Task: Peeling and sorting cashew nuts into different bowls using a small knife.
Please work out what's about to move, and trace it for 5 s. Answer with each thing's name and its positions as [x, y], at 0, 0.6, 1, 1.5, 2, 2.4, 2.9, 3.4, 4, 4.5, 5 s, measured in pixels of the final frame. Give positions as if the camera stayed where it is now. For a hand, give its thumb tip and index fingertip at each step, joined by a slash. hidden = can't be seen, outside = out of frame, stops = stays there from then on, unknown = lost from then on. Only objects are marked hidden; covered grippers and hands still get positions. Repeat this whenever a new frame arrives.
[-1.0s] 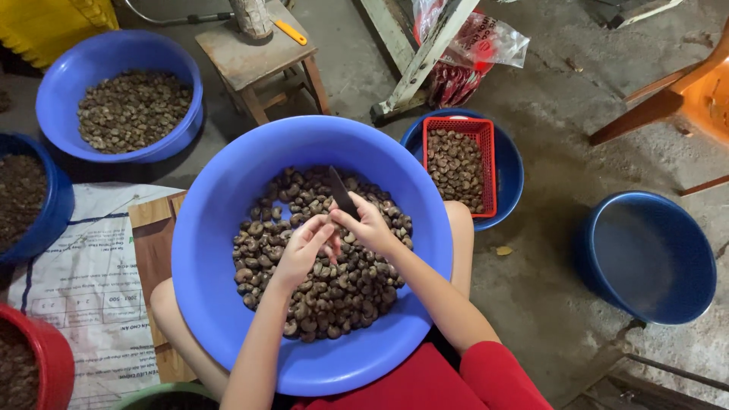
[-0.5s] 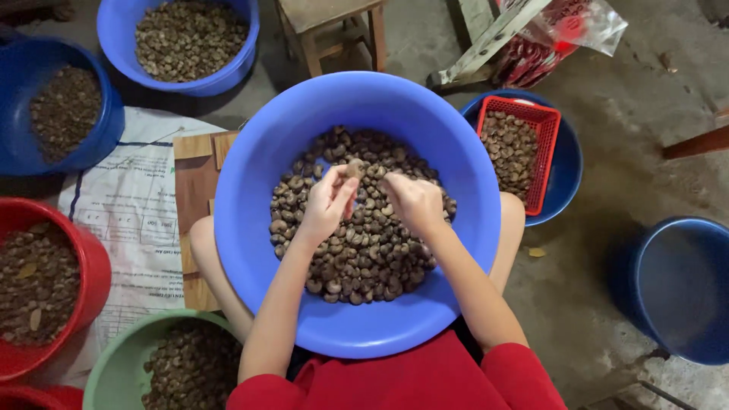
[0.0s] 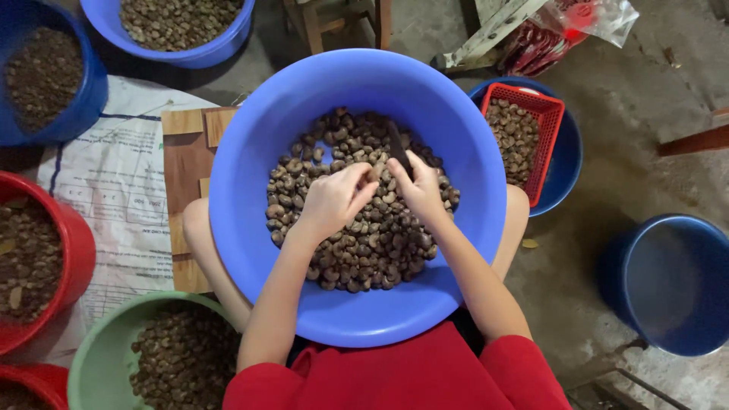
small dark-bladed knife: [398, 148] [395, 154] [375, 160] [490, 136] [451, 131] [400, 150] [377, 167] [375, 163] [400, 152] [390, 168] [389, 165]
brown cashew nut: hidden hidden hidden hidden [377, 175] [378, 173] [358, 161] [358, 162] [389, 177] [356, 156] [355, 162]
left hand: [371, 184]/[368, 170] [370, 173]/[371, 160] [365, 175]/[363, 163] [371, 194]/[357, 185] [378, 189]/[372, 175] [377, 185]/[372, 166] [358, 169]/[356, 152] [359, 171]/[355, 156] [375, 182]/[388, 189] [357, 168]/[366, 170] [359, 177]/[353, 160]
right hand: [389, 165]/[392, 168] [388, 169]/[388, 167] [388, 168]/[394, 168] [469, 129]/[481, 127] [434, 142]/[438, 146] [384, 173]/[387, 170] [385, 173]/[390, 171] [388, 171]/[396, 172] [393, 174]/[389, 165] [390, 175]/[391, 170] [388, 177]/[394, 178]

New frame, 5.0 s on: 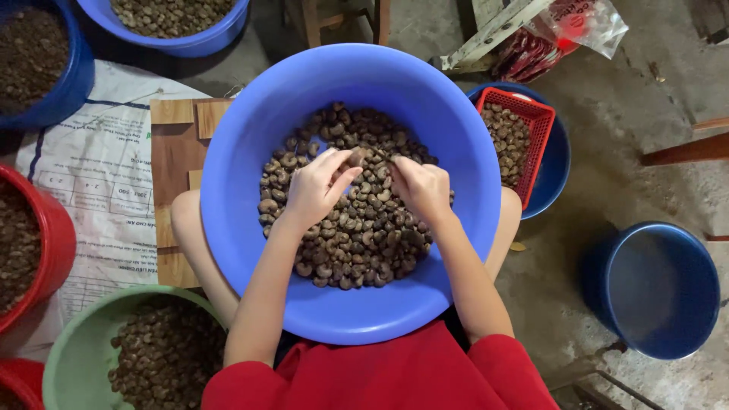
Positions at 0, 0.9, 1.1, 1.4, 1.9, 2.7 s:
small dark-bladed knife: [388, 161] [407, 154] [381, 165] [389, 150] [542, 138] [403, 145]
brown cashew nut: [357, 156] [376, 166] [367, 162] [378, 171] hidden hidden
left hand: [360, 171]/[354, 154] [378, 177]/[378, 157] [368, 171]/[366, 156] [379, 182]/[374, 163] [393, 196]/[396, 175] [384, 179]/[388, 159]
right hand: [387, 172]/[393, 174] [391, 170]/[393, 165] [393, 167]/[393, 167] [395, 164]/[397, 166] [505, 129]/[535, 126] [397, 167]/[395, 161]

